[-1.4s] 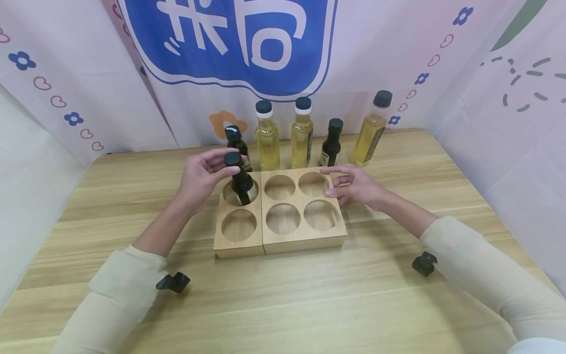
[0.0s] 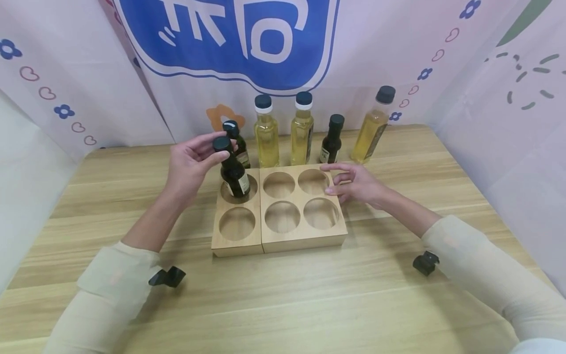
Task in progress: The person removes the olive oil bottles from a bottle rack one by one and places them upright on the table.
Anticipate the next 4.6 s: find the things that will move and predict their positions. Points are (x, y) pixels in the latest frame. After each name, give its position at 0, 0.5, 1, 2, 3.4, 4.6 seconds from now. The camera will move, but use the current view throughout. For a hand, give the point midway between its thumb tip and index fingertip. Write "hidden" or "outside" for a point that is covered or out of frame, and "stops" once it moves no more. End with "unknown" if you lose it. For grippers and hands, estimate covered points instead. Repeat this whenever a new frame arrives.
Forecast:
small dark olive oil bottle: (233, 171) (229, 166) (220, 160) (201, 152) (203, 155) (201, 158)
left hand: (220, 143) (215, 137) (204, 131) (182, 120) (188, 127) (187, 132)

